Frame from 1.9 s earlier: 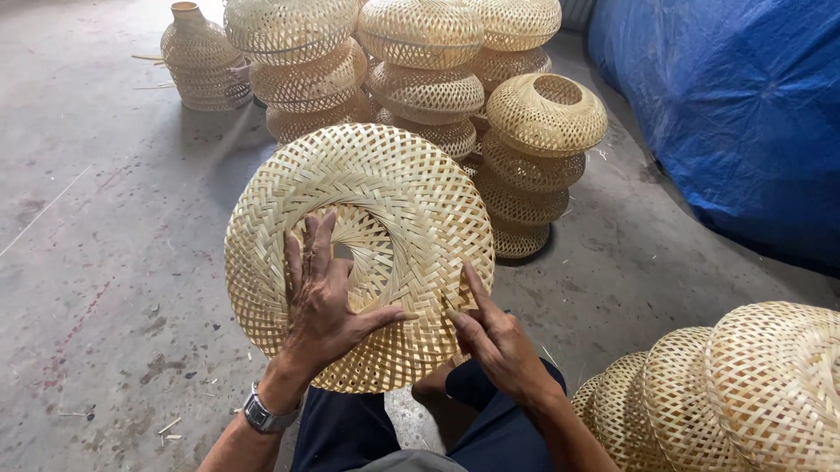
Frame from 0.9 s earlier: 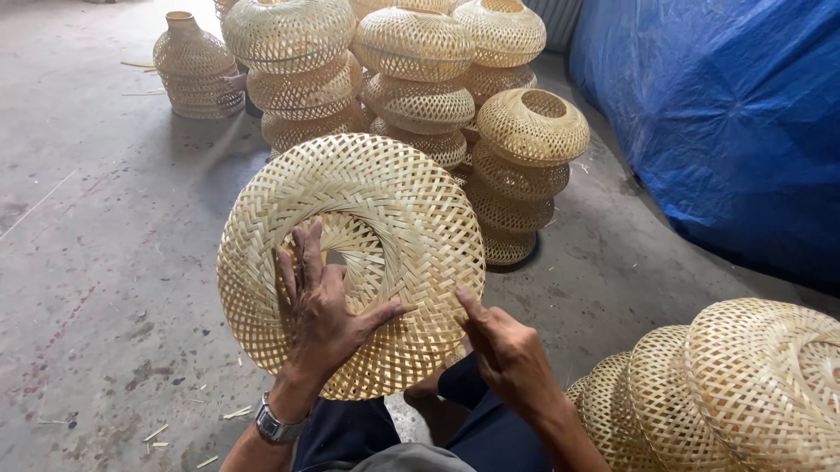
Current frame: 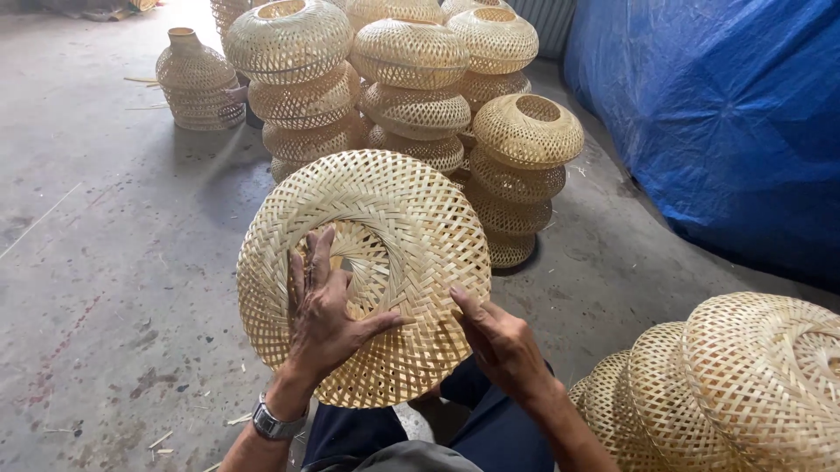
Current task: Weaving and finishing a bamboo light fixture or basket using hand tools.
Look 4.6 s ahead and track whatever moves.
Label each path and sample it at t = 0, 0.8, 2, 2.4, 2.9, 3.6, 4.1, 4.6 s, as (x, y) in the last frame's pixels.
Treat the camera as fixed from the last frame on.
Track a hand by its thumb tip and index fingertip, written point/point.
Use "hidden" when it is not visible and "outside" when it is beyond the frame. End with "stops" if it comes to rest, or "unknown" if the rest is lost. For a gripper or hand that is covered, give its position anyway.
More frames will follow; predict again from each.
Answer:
round woven bamboo lampshade: (364, 278) (377, 288) (391, 293) (389, 285) (406, 289) (398, 273) (391, 273) (375, 272)
knife with long wooden handle: (535, 356) (514, 374) (543, 353) (545, 354) (513, 380) (528, 392) (514, 398) (501, 389)
left hand: (402, 323)/(354, 277) (370, 308)/(333, 291) (376, 338)/(346, 294) (357, 330)/(339, 292) (337, 311)/(341, 281) (348, 327)/(329, 287) (373, 328)/(334, 288) (369, 327)/(322, 293)
right hand: (452, 323)/(445, 286) (479, 335)/(485, 304) (482, 333)/(476, 296) (489, 328)/(502, 281) (492, 338)/(500, 286) (528, 301)/(496, 270) (507, 303)/(495, 278) (492, 326)/(491, 296)

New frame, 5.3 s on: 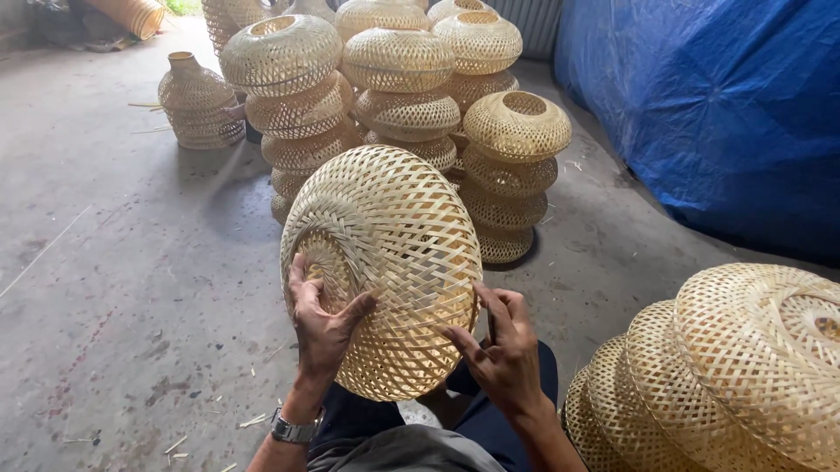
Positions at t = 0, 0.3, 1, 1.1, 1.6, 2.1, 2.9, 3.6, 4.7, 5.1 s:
round woven bamboo lampshade: (381, 273) (374, 278) (380, 292) (377, 287) (374, 283) (385, 291) (377, 299) (381, 316) (402, 323) (398, 325)
knife with long wooden handle: (507, 370) (497, 376) (509, 366) (510, 365) (518, 357) (531, 335) (537, 339) (546, 326) (568, 314) (558, 297)
left hand: (374, 296)/(322, 271) (373, 293)/(322, 270) (414, 329)/(365, 294) (418, 330)/(367, 292) (425, 349)/(374, 297) (426, 372)/(383, 304) (418, 384)/(386, 303) (410, 404)/(377, 322) (394, 416)/(394, 315) (393, 407)/(389, 310)
right hand: (448, 333)/(477, 282) (442, 336)/(470, 289) (501, 331)/(516, 303) (486, 341)/(492, 306) (441, 345)/(441, 283) (466, 295)/(459, 260) (460, 336)/(456, 275) (468, 322)/(436, 291) (475, 335)/(441, 318) (467, 286)/(452, 260)

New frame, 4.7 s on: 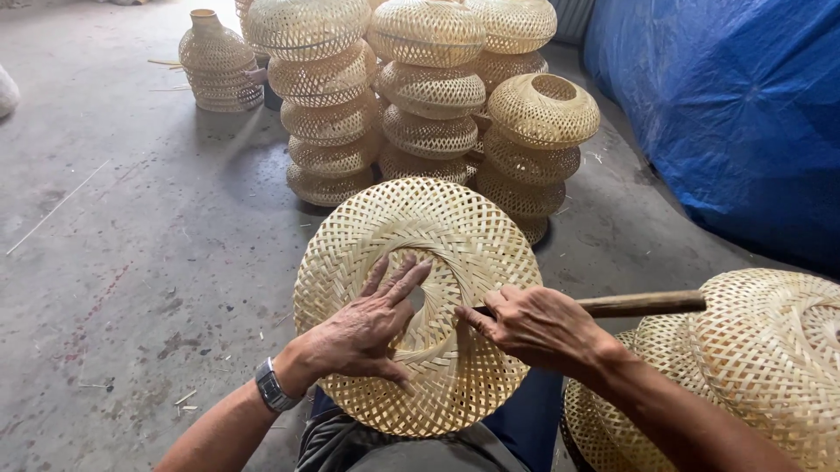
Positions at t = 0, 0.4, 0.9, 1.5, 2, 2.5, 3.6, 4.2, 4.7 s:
round woven bamboo lampshade: (417, 305) (413, 308) (424, 275) (425, 274) (418, 277) (389, 248) (398, 284) (382, 241) (386, 253)
knife with long wooden handle: (588, 308) (586, 290) (538, 380) (526, 381) (541, 373) (557, 372) (563, 366) (517, 359) (519, 357)
left hand: (406, 397)/(410, 297) (405, 388)/(404, 292) (406, 359)/(388, 285) (412, 266)/(371, 256) (421, 290)/(380, 264) (421, 279)/(372, 258) (419, 291)/(378, 255) (420, 290)/(367, 260) (422, 293)/(368, 265)
right hand: (490, 323)/(457, 304) (490, 273)/(477, 245) (522, 324)/(511, 315) (494, 315)/(510, 285) (538, 314)/(541, 287) (483, 330)/(503, 278) (499, 333)/(471, 304) (475, 316)/(497, 268) (471, 310)/(479, 274)

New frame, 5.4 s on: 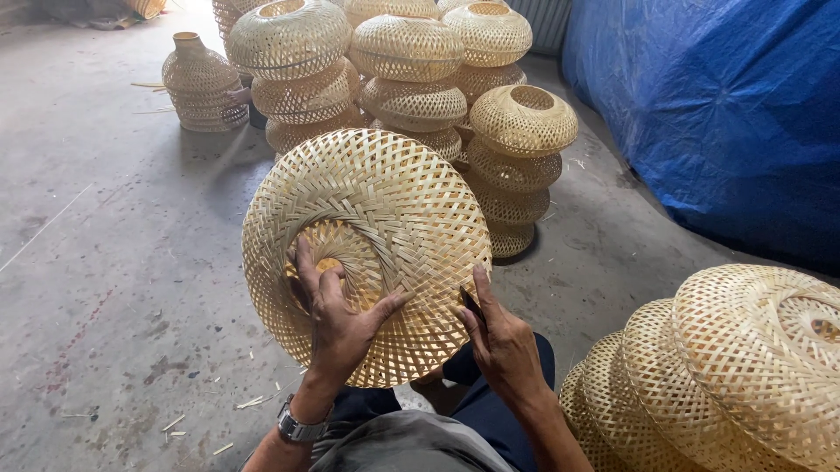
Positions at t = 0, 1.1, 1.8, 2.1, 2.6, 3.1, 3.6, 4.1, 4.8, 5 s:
round woven bamboo lampshade: (366, 257) (366, 264) (367, 265) (363, 269) (369, 275) (362, 259) (365, 260) (360, 267) (368, 274) (370, 267)
knife with long wooden handle: (507, 354) hidden (494, 348) (506, 365) (488, 366) (504, 364) (518, 363) (531, 361) (517, 354) (512, 351)
left hand: (403, 298)/(347, 270) (396, 298)/(344, 273) (397, 299)/(344, 276) (396, 294)/(350, 283) (393, 284)/(350, 281) (398, 282)/(353, 274) (400, 286)/(354, 276) (379, 279)/(341, 277) (373, 264)/(348, 268) (386, 260)/(355, 260)
right hand: (460, 314)/(480, 263) (488, 305)/(488, 273) (454, 313)/(456, 277) (445, 316)/(447, 276) (445, 330)/(457, 280) (424, 319)/(435, 273) (431, 318)/(432, 280) (537, 294)/(548, 266) (497, 325)/(490, 300) (446, 328)/(448, 281)

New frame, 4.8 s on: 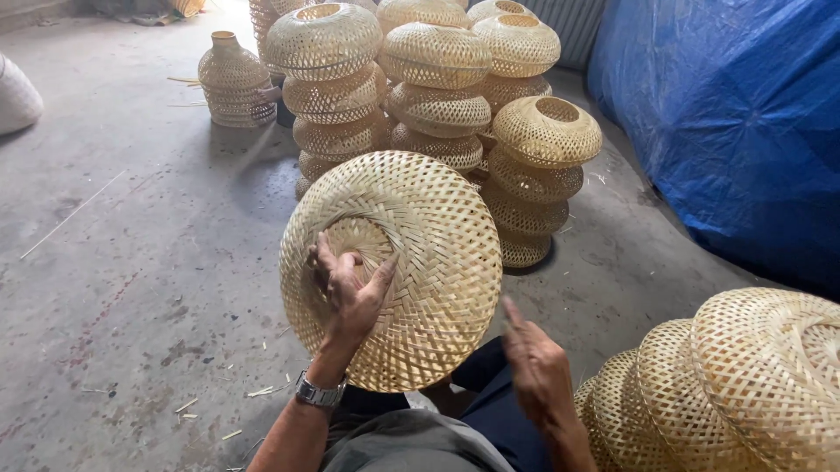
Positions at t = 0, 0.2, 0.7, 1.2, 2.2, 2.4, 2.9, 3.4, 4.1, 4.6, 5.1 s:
round woven bamboo lampshade: (390, 270) (393, 263) (399, 265) (407, 262) (384, 252) (385, 250) (384, 259) (393, 277) (380, 260) (387, 263) (392, 266)
knife with long wooden handle: (535, 360) (530, 357) (533, 361) (546, 367) (504, 364) (496, 355) hidden hidden hidden (499, 374) (550, 364)
left hand: (396, 260)/(370, 263) (409, 257)/(378, 256) (416, 260)/(386, 253) (402, 259)/(378, 258) (442, 307)/(388, 266) (442, 309)/(387, 266) (441, 314)/(387, 268) (423, 318)/(380, 282) (432, 316)/(382, 275) (432, 318)/(382, 275) (418, 313)/(371, 274)
right hand: (515, 330)/(510, 305) (465, 329)/(470, 282) (455, 330)/(445, 289) (546, 311)/(566, 282) (471, 324)/(482, 282) (456, 317)/(472, 268) (452, 311)/(456, 273) (525, 325)/(537, 299) (440, 319)/(450, 270) (450, 324)/(445, 284) (528, 307)/(541, 277)

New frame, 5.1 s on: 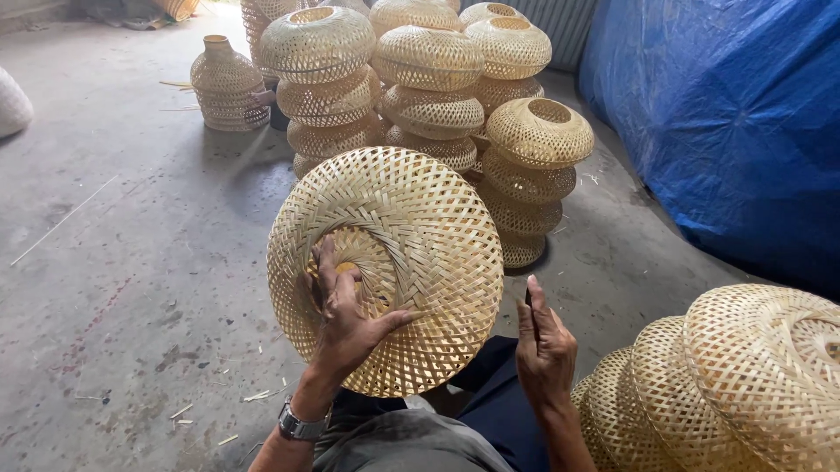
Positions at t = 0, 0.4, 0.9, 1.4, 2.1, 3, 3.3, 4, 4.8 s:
round woven bamboo lampshade: (385, 270) (382, 272) (390, 265) (412, 249) (411, 272) (378, 233) (368, 233) (350, 236) (388, 258)
knife with long wooden handle: (542, 364) (524, 364) (522, 370) (520, 377) (527, 368) (519, 362) (504, 349) (497, 356) (527, 362)
left hand: (411, 316)/(364, 278) (411, 313)/(362, 276) (407, 318)/(362, 273) (391, 301)/(350, 249) (380, 270)/(356, 257) (396, 278)/(340, 254) (397, 286)/(338, 266) (407, 287)/(336, 268) (415, 278)/(357, 247)
right hand: (520, 308)/(532, 279) (497, 320)/(513, 280) (461, 332)/(463, 297) (508, 340)/(520, 283) (462, 330)/(474, 291) (482, 320)/(496, 275) (467, 305)/(493, 254) (462, 309)/(466, 275) (481, 333)/(494, 278)

